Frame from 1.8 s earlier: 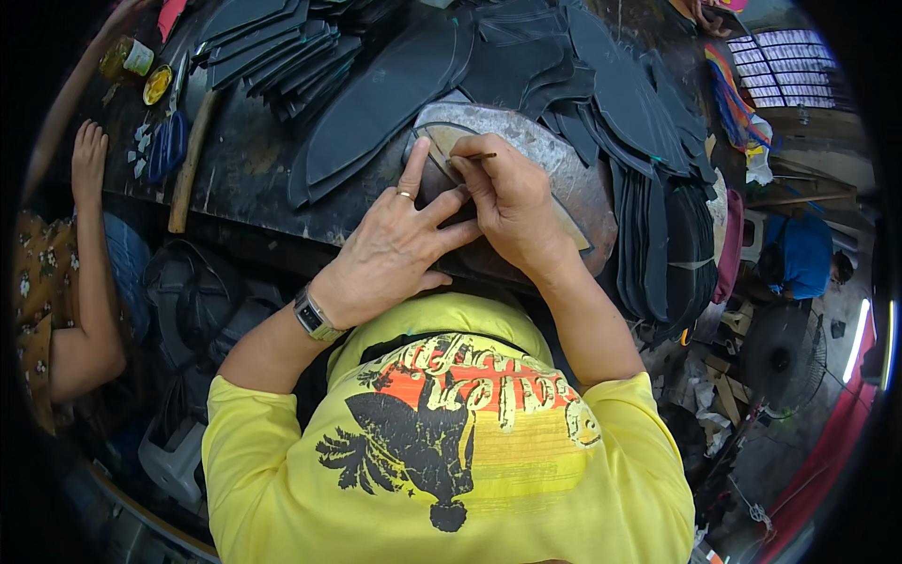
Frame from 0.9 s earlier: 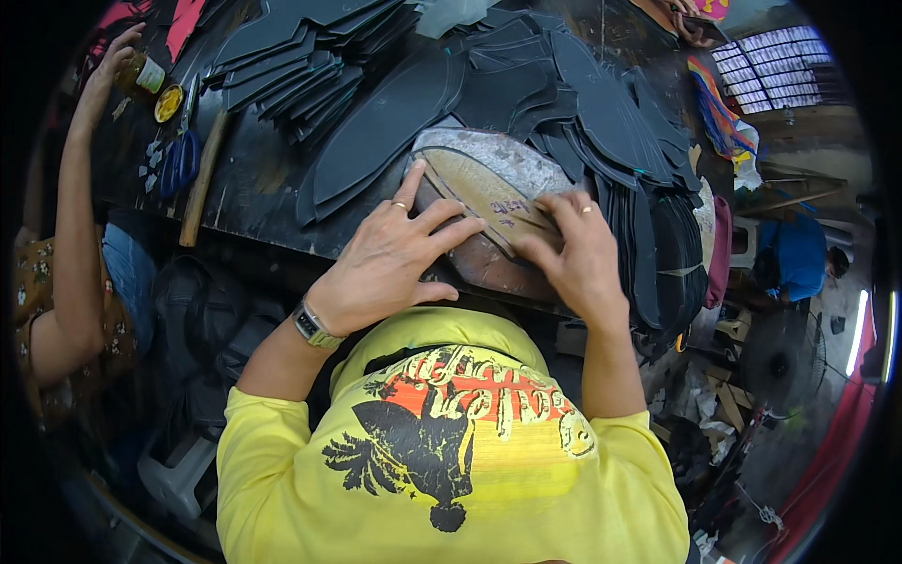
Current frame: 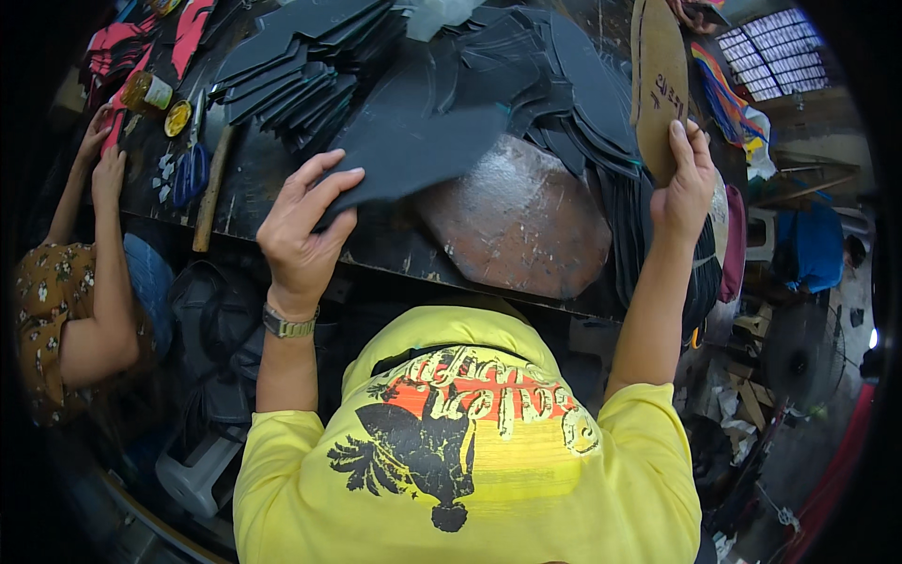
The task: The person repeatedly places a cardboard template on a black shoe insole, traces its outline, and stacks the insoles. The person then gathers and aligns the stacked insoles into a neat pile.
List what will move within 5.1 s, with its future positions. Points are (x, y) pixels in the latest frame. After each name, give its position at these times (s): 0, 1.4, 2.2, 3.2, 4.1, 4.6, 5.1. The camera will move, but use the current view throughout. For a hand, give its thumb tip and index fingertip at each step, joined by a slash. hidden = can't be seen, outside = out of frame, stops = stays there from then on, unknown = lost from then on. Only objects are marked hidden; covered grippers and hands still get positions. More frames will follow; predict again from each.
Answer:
tan cardboard template: (658, 85) (487, 195) stops
thin marking pen: hidden hidden hidden hidden (558, 227) (600, 223) (558, 237)
black shoe insole: (411, 152) (485, 198) stops
left hand: (356, 198)/(359, 169) (447, 234)/(449, 184) (456, 240)/(469, 190) (459, 250)/(482, 216) (457, 268)/(480, 223) (458, 283)/(482, 223) (456, 285)/(483, 225)
right hand: (676, 128)/(670, 114) (535, 219)/(535, 192) (546, 232)/(552, 205) (542, 230)/(549, 206) (555, 247)/(560, 226) (586, 224)/(572, 217) (550, 238)/(543, 232)

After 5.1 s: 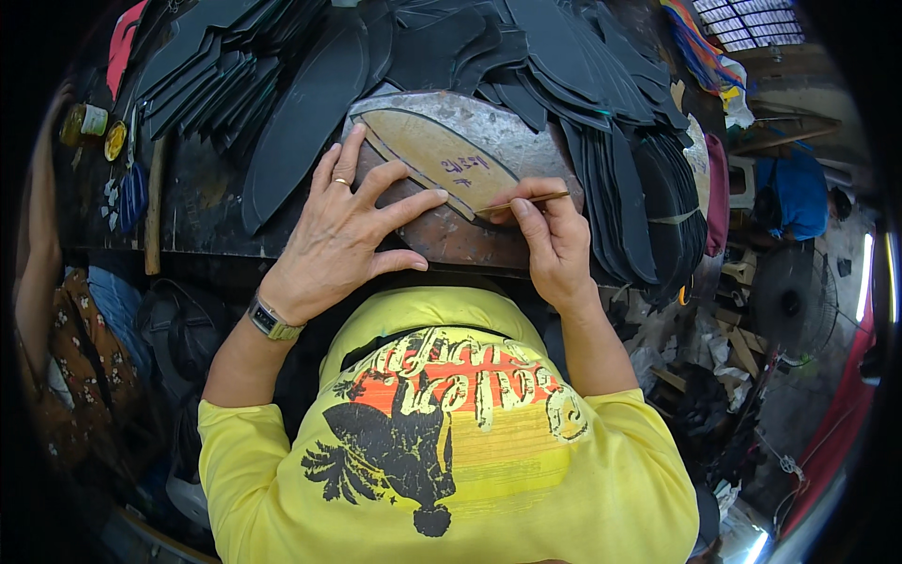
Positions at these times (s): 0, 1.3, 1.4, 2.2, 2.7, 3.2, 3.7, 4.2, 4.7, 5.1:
tan cardboard template: (443, 164) (443, 154) (439, 154) (434, 147) (429, 151) (411, 143) (413, 156) (455, 167) (587, 3) (605, 22)
thin marking pen: (524, 202) (500, 169) (480, 171) (419, 161) (436, 95) (397, 96) (373, 99) hidden hidden hidden
black shoe insole: (564, 49) (564, 49) (564, 49) (564, 49) (564, 49) (564, 49) (564, 49) (564, 49) (551, 7) (554, 41)
black shoe insole: (443, 166) (440, 157) (436, 157) (429, 150) (422, 154) (405, 146) (410, 161) (455, 167) (550, 9) (554, 41)
black shoe insole: (306, 120) (306, 120) (306, 120) (306, 120) (306, 120) (306, 120) (306, 120) (306, 120) (306, 120) (313, 93)
left hand: (417, 265)/(438, 197) (416, 265)/(447, 196) (417, 260)/(447, 194) (419, 262)/(436, 201) (423, 262)/(443, 199) (422, 261)/(440, 198) (420, 259)/(444, 191) (410, 247)/(419, 169) (308, 174)/(292, 141) (279, 168)/(279, 150)
right hand: (514, 204)/(506, 197) (486, 172)/(481, 163) (465, 175)/(460, 166) (427, 153)/(425, 143) (411, 108)/(409, 100) (386, 100)/(386, 94) (375, 98)/(376, 91) (499, 206)/(524, 176) (603, 43)/(600, 36) (647, 77)/(644, 66)

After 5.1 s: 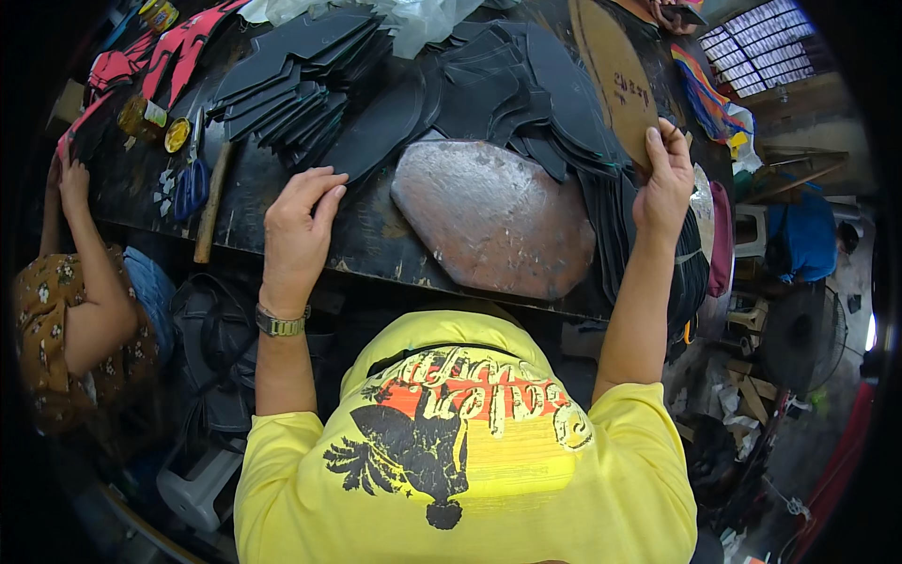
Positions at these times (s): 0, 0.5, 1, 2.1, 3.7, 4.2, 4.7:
tan cardboard template: (617, 82) (520, 168) (475, 209) stops
black shoe insole: (375, 130) (490, 212) (472, 215) (473, 209) (470, 216) (471, 209) (475, 209)
left hand: (335, 190)/(337, 174) (425, 214)/(442, 205) (439, 259)/(441, 210) (445, 256)/(447, 206) (430, 302)/(479, 244) stops
right hand: (652, 131)/(650, 121) (591, 209)/(587, 188) (532, 230)/(533, 206) (527, 236)/(527, 210) (522, 236)/(524, 213) (524, 233)/(526, 208) (535, 245)/(539, 220)

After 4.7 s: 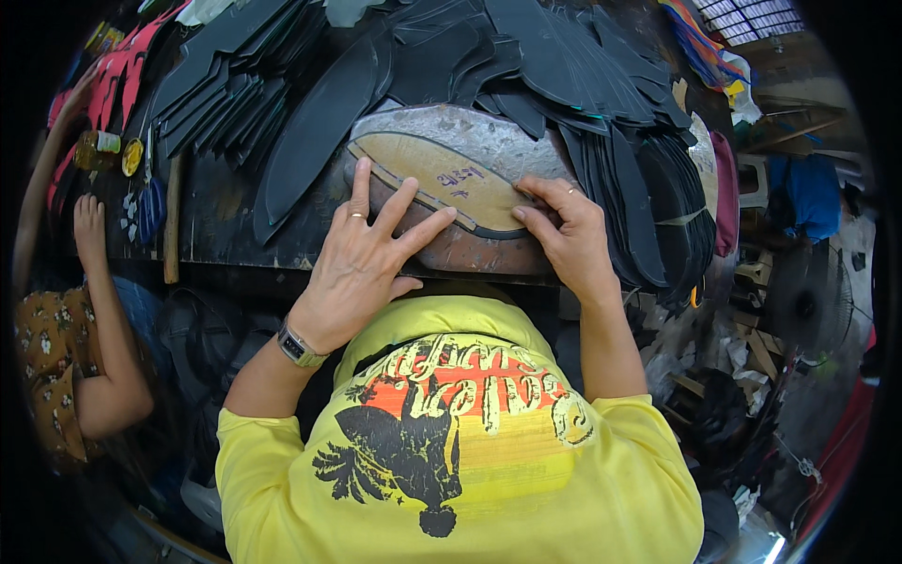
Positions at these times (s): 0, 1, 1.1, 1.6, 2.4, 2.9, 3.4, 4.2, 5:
tan cardboard template: (440, 180) (444, 181) (443, 182) (439, 177) (435, 173) (431, 167) (422, 160) (452, 178) (558, 19)
thin marking pen: (523, 195) (530, 219) (517, 219) (502, 209) (486, 185) (438, 181) (420, 143) hidden hidden
black shoe insole: (440, 183) (444, 184) (443, 185) (441, 180) (438, 177) (435, 170) (427, 163) (458, 181) (525, 42)
black shoe insole: (318, 135) (318, 135) (318, 135) (318, 135) (318, 135) (318, 135) (318, 135) (318, 135) (330, 95)
left hand: (408, 281)/(454, 214) (408, 284)/(458, 222) (408, 285)/(458, 223) (410, 287)/(459, 221) (414, 284)/(459, 224) (410, 273)/(457, 228) (420, 287)/(459, 233) (420, 285)/(462, 214) (312, 175)/(307, 152)
right hand: (518, 213)/(520, 185) (515, 218)/(503, 214) (504, 218)/(498, 214) (488, 204)/(482, 203) (463, 196)/(466, 189) (419, 181)/(421, 173) (403, 148)/(403, 150) (490, 138)/(481, 129) (571, 41)/(575, 35)

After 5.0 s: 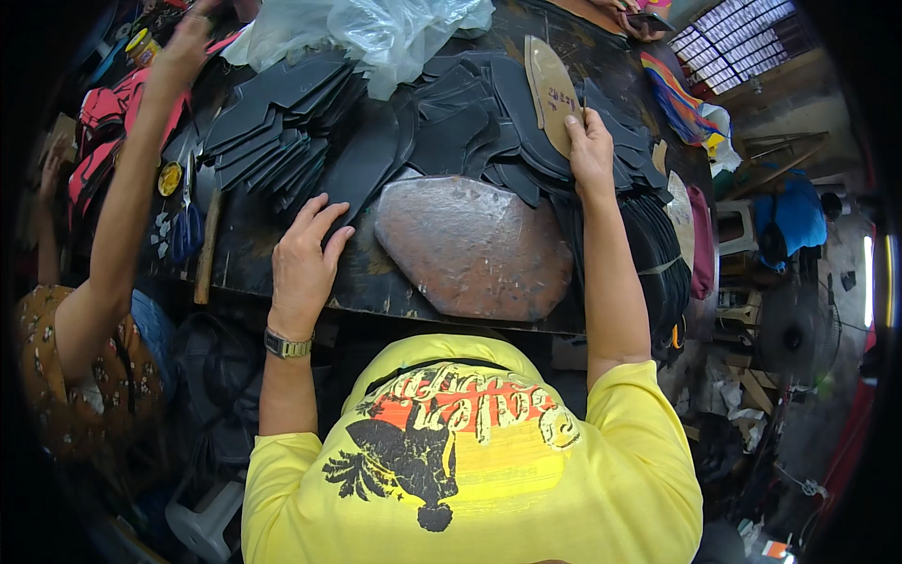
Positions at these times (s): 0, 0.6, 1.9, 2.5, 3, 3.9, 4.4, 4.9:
tan cardboard template: (552, 96) (474, 227) (457, 237) (456, 238) (455, 240) (459, 240) stops
black shoe insole: (362, 158) (442, 244) (456, 239) (455, 240) (454, 242) (459, 242) stops
left hand: (342, 227)/(338, 206) (414, 259)/(427, 246) (425, 281)/(421, 240) (429, 291)/(436, 250) (439, 307)/(448, 260) (436, 334)/(472, 269) stops
right hand: (563, 116)/(567, 109) (520, 242)/(514, 213) (505, 247)/(501, 220) (502, 247)/(499, 223) (502, 249)/(497, 223) (532, 258)/(531, 245) (528, 256)/(529, 244) (539, 249)/(545, 239)

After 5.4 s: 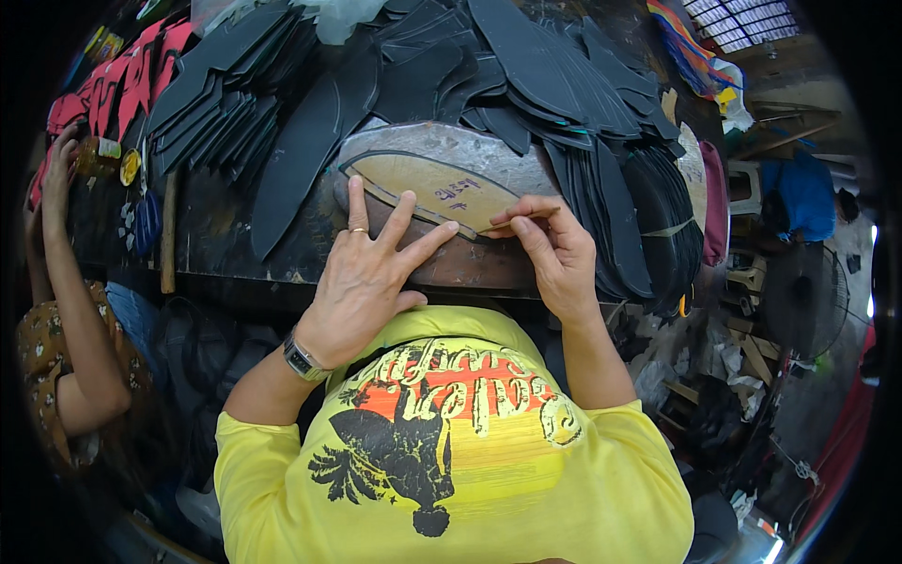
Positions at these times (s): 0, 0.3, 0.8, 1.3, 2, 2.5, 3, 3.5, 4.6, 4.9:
tan cardboard template: (438, 192) (439, 191) (438, 192) (436, 190) (429, 184) (418, 180) (411, 177) (448, 192) (469, 134) (552, 28)
thin marking pen: (516, 223) (520, 226) (527, 210) (509, 204) (462, 203) (436, 178) (420, 163) (391, 146) hidden hidden
black shoe insole: (438, 195) (439, 194) (437, 195) (436, 193) (429, 186) (418, 183) (412, 180) (449, 194) (452, 166) (518, 51)
left hand: (414, 298)/(455, 227) (414, 297)/(456, 227) (409, 299)/(454, 227) (408, 299)/(450, 230) (414, 298)/(448, 231) (414, 294)/(446, 232) (418, 297)/(442, 240) (419, 293)/(445, 239) (324, 215)/(308, 174) (301, 202)/(296, 175)
right hand: (516, 219)/(507, 211) (509, 231)/(506, 218) (506, 217)/(504, 210) (500, 205)/(496, 199) (449, 204)/(444, 198) (417, 191)/(420, 179) (406, 173)/(404, 160) (382, 155)/(378, 149) (509, 174)/(518, 160) (579, 54)/(575, 53)

